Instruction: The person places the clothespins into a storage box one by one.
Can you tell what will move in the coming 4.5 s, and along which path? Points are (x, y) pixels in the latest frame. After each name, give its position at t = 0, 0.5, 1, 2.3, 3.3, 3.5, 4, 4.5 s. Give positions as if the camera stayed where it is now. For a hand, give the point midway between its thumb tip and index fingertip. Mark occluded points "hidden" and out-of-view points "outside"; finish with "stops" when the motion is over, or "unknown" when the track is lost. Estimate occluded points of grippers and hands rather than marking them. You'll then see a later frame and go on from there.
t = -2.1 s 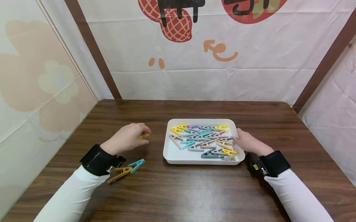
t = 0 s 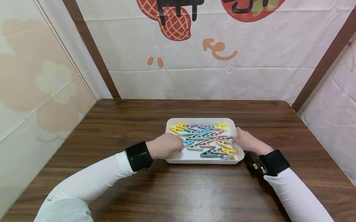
turquoise clothespin: (136, 164) (136, 164) (136, 164) (136, 162) (164, 142) (172, 142) (185, 150) (192, 152)
left hand: (171, 152) (156, 143) (133, 159) (127, 165) (154, 146) (162, 146) (175, 153) (183, 153)

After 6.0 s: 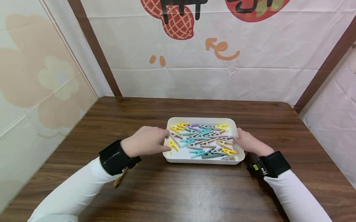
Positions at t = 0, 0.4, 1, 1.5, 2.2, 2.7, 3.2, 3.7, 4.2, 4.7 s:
orange-yellow clothespin: (120, 178) (120, 178) (122, 172) (123, 170) (140, 148) (170, 142) (183, 151) (187, 154) (189, 155) hidden
left hand: (162, 145) (132, 149) (117, 169) (112, 171) (130, 149) (159, 143) (171, 151) (174, 153) (176, 154) unknown

